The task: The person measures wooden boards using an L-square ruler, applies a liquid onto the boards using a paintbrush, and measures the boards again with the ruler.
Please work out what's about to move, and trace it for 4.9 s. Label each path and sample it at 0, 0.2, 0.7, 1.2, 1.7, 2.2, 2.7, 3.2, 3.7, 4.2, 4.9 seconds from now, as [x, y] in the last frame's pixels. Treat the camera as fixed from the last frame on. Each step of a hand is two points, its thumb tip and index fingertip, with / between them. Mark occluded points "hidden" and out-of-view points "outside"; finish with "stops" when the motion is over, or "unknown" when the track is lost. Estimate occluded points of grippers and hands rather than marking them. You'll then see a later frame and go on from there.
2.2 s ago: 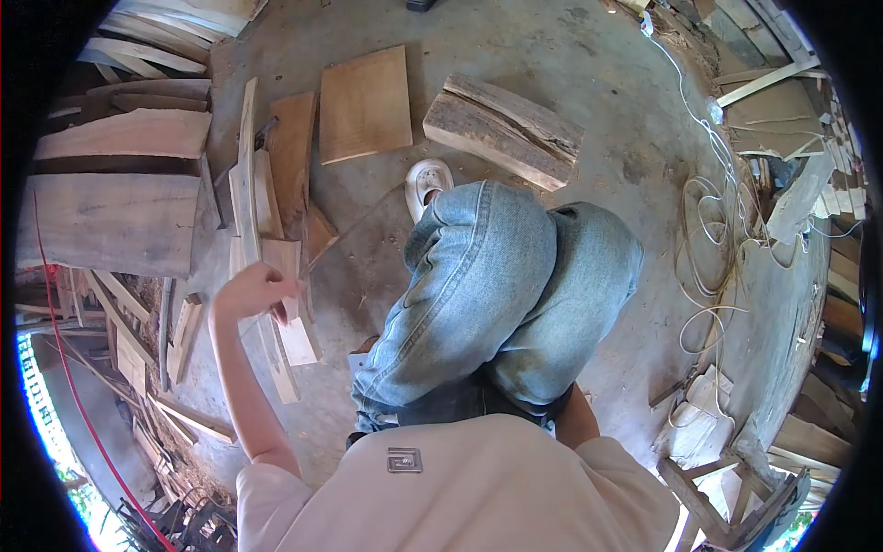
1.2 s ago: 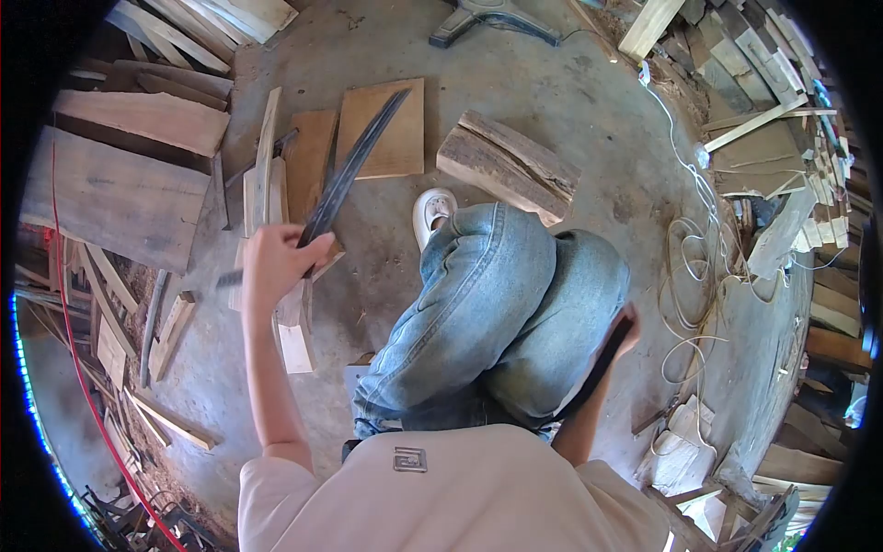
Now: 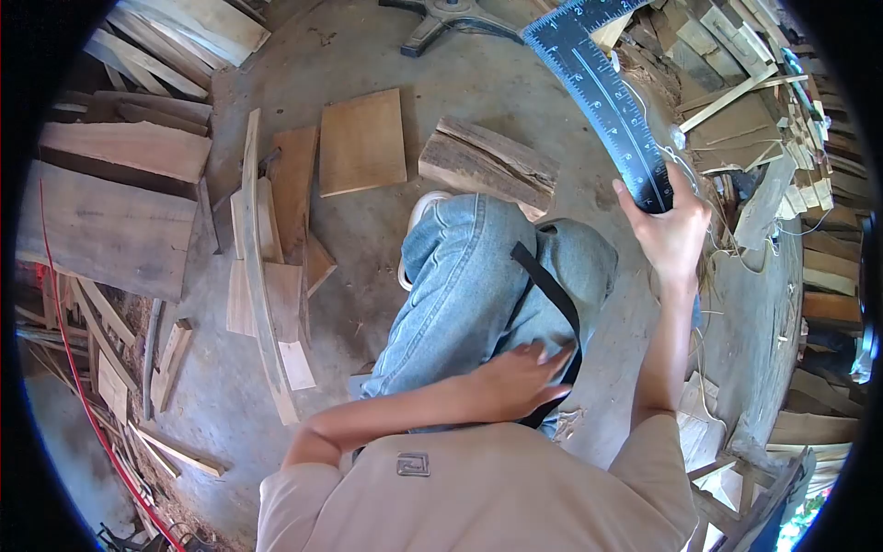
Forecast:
black metal L-square ruler: [628, 145] [638, 160] [584, 152] [514, 157] [539, 154] [593, 127] [612, 236] [594, 248] [578, 268] [502, 207] [370, 161]
long narrow wooden strip: [252, 262] [252, 262] [252, 262] [253, 252] [259, 218] [410, 126] [466, 219] [461, 198] [454, 180] [448, 202] [456, 199]
left hand: [560, 405]/[561, 359] [599, 420]/[607, 380] [303, 276]/[294, 251] [282, 349]/[261, 346] [290, 359]/[270, 355] [285, 293]/[269, 254] [341, 235]/[365, 196] [317, 180]/[331, 136] [240, 99]/[282, 81] [229, 144]/[272, 108] [237, 150]/[270, 110]
right hand: [624, 186]/[652, 184] [640, 207]/[661, 186] [596, 195]/[612, 162] [537, 187]/[544, 151] [555, 183]/[567, 149] [614, 169]/[639, 110] [626, 281]/[635, 226] [610, 277]/[622, 238] [595, 299]/[608, 257] [510, 274]/[534, 201] [348, 199]/[391, 158]

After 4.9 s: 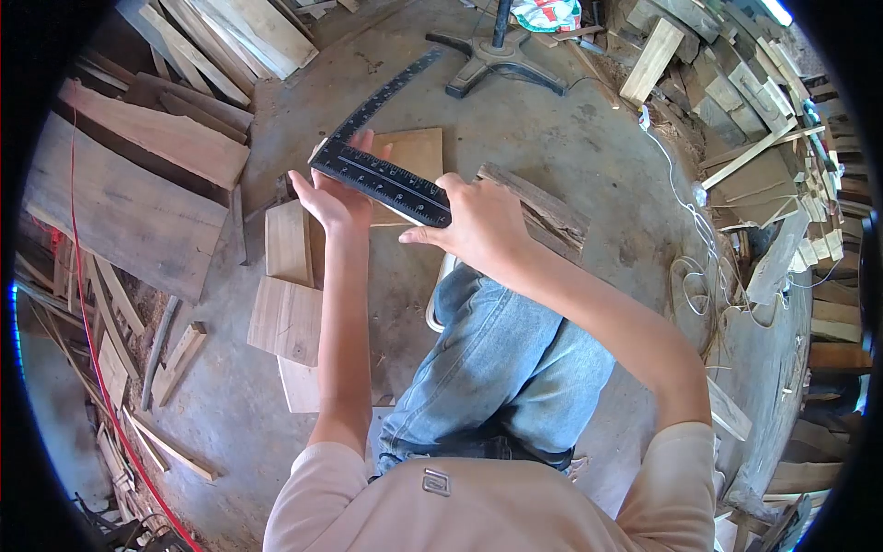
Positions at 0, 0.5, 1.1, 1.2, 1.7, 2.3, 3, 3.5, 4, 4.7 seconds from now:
black metal L-square ruler: [435, 207] [429, 204] [453, 218] [470, 228] [496, 247] [498, 253] [498, 251] [528, 262] [506, 264] [503, 199]
long narrow wooden strip: [504, 251] [539, 258] [537, 287] [546, 294] [576, 299] [579, 300] [589, 304] [571, 303] [565, 301] [568, 292]
left hand: [296, 170]/[334, 136] [295, 160]/[342, 140] [290, 162]/[344, 141] [286, 158]/[341, 139] [283, 159]/[334, 138] [274, 161]/[326, 141] [308, 143]/[325, 144] unknown
right hand: [412, 241]/[456, 208] [401, 234]/[441, 201] [438, 247]/[449, 187] [489, 272]/[492, 203] [570, 313]/[580, 263] [568, 313]/[576, 258] [569, 311]/[576, 260] [567, 312]/[577, 260] [446, 261]/[483, 219] [458, 231]/[517, 188]

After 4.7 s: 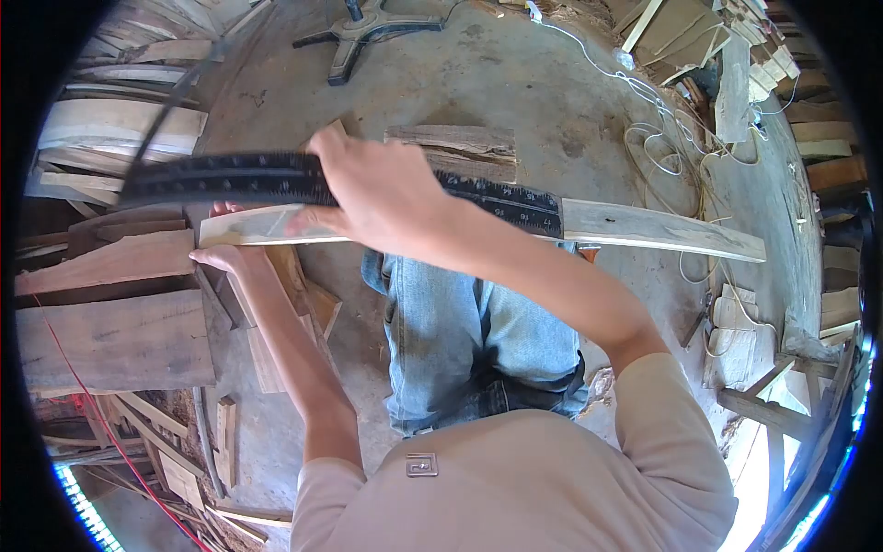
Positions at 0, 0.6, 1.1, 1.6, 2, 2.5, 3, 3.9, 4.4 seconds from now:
black metal L-square ruler: [324, 179] [690, 104] [642, 86] [684, 128] [661, 116] [591, 149] [583, 175] [613, 190] [623, 211]
long narrow wooden strip: [476, 218] [471, 216] [499, 213] [495, 222] [410, 204] [401, 249] [419, 257] [522, 236] [548, 249]
left hand: [190, 257]/[211, 206] [192, 239]/[211, 213] [317, 162]/[330, 139] [371, 254]/[375, 200] [274, 300]/[261, 257] [285, 316]/[279, 268] [409, 275]/[405, 213] [442, 266]/[448, 205] [451, 283]/[462, 228]
right hand: [295, 232]/[337, 160] [710, 38]/[688, 10] outside [724, 61]/[720, 55] [737, 58]/[732, 60] [654, 84]/[652, 86] [641, 129]/[655, 121] [640, 160]/[649, 142] [744, 181]/[735, 162]

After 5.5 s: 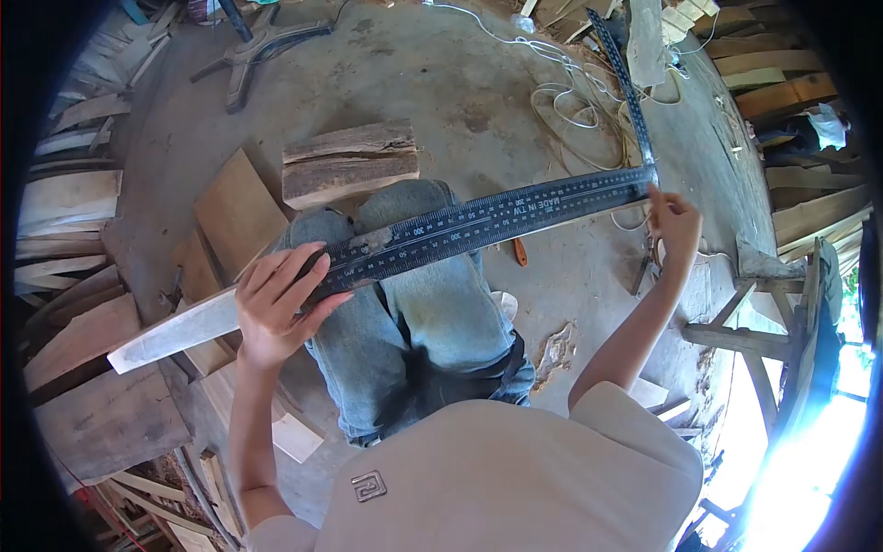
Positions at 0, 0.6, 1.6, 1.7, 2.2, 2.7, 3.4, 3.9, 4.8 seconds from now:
black metal L-square ruler: [490, 219] [490, 217] [471, 227] [471, 227] [459, 240] [500, 228] [568, 252] [554, 253] [508, 175]
long narrow wooden strip: [421, 244] [437, 225] [352, 224] [348, 227] [334, 252] [289, 205] [550, 199] [503, 193] [503, 193]
left hand: [336, 296]/[323, 262] [335, 297]/[323, 258] [330, 302]/[322, 264] [330, 301]/[322, 264] [332, 300]/[324, 260] [250, 259]/[239, 230] [273, 276]/[270, 259] [267, 310]/[271, 302] [251, 399]/[265, 386]
right hand: [649, 186]/[654, 200] [662, 185]/[658, 166] [655, 188]/[654, 169] [656, 188]/[653, 169] [505, 250]/[478, 193] [513, 256]/[511, 217] [552, 234]/[563, 240] [545, 259]/[563, 254] [502, 192]/[516, 169]

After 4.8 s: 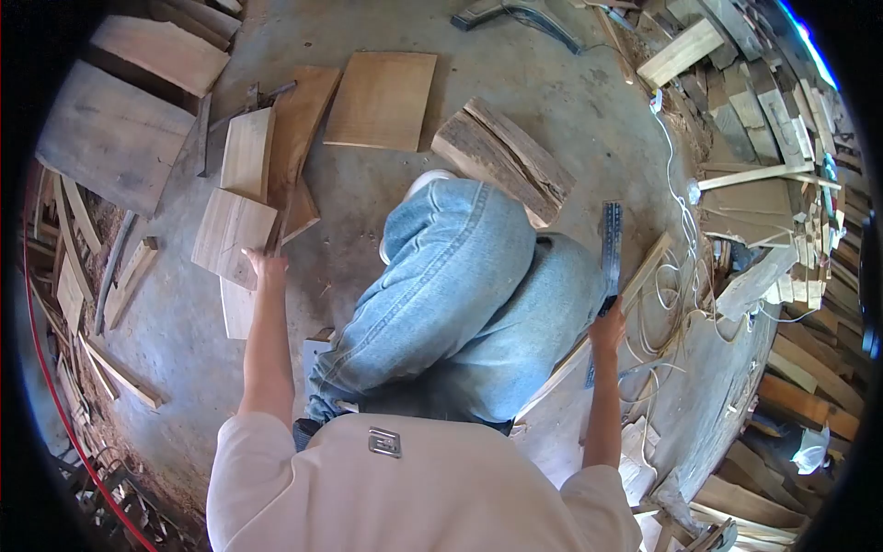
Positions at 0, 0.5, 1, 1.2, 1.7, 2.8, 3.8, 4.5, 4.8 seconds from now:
black metal L-square ruler: [607, 297] [612, 302] [651, 301] [684, 277] [694, 285] [439, 93] [503, 154] [501, 145] [504, 143]
square wooden board with a knot: [235, 239] [229, 247] [226, 215] [272, 153] [529, 234] [541, 213] [552, 231] [539, 224] [537, 223]
left hand: [241, 246]/[261, 247] [226, 258]/[237, 251] [203, 238]/[215, 238] [225, 189]/[236, 187] [437, 121]/[464, 144] [444, 133]/[452, 99] [474, 131]/[469, 107] [438, 89]/[472, 114] [437, 89]/[469, 112]
right hand: [593, 304]/[615, 298] [599, 308]/[615, 301] [621, 302]/[666, 290] [653, 282]/[701, 260] [651, 304]/[691, 252] [440, 0]/[453, 22] [601, 348]/[617, 305] stops

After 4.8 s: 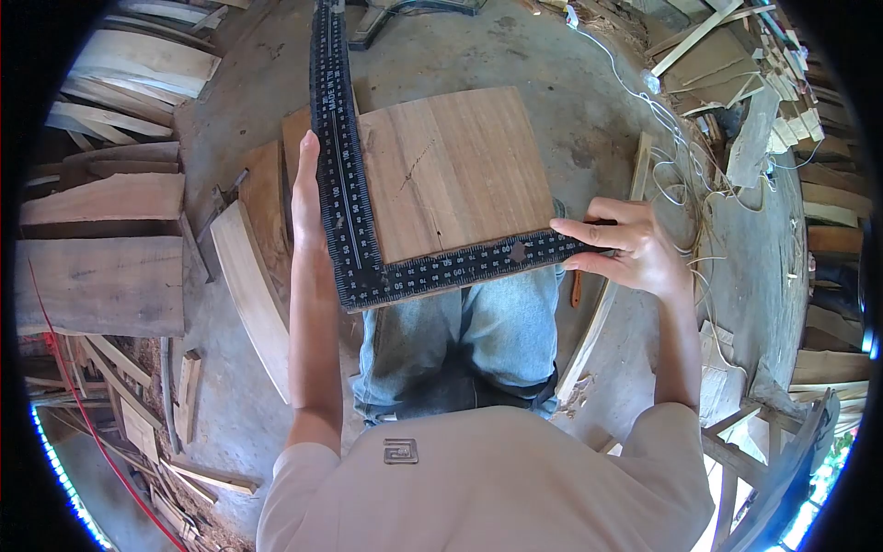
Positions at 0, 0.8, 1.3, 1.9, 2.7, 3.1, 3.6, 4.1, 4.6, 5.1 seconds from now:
black metal L-square ruler: [339, 155] [577, 94] [682, 236] [614, 288] stops
square wooden board with a knot: [439, 190] [435, 198] [433, 198] [431, 200] [477, 178] [477, 184] [475, 185] [472, 186] [473, 183] [468, 189]
paintbrush with orange handle: [575, 286] [575, 286] [575, 286] [591, 256] [714, 127] [456, 118] [406, 82] [452, 40] [599, 70] [496, 105]
left hand: [312, 134]/[351, 133] [330, 154]/[340, 138] [316, 178]/[343, 159] [317, 178]/[344, 159] [372, 144]/[401, 123] [381, 149]/[418, 127] [336, 149]/[403, 131] [338, 149]/[401, 134] [370, 150]/[403, 139] [342, 148]/[390, 138]
right hand: [578, 270]/[560, 225] [602, 263]/[615, 245] [621, 296]/[633, 305] [573, 290]/[584, 283] [705, 188]/[712, 182] [488, 14]/[500, 27] outside/[440, 21] outside/[447, 2] [572, 2]/[597, 24] [533, 38]/[536, 69]

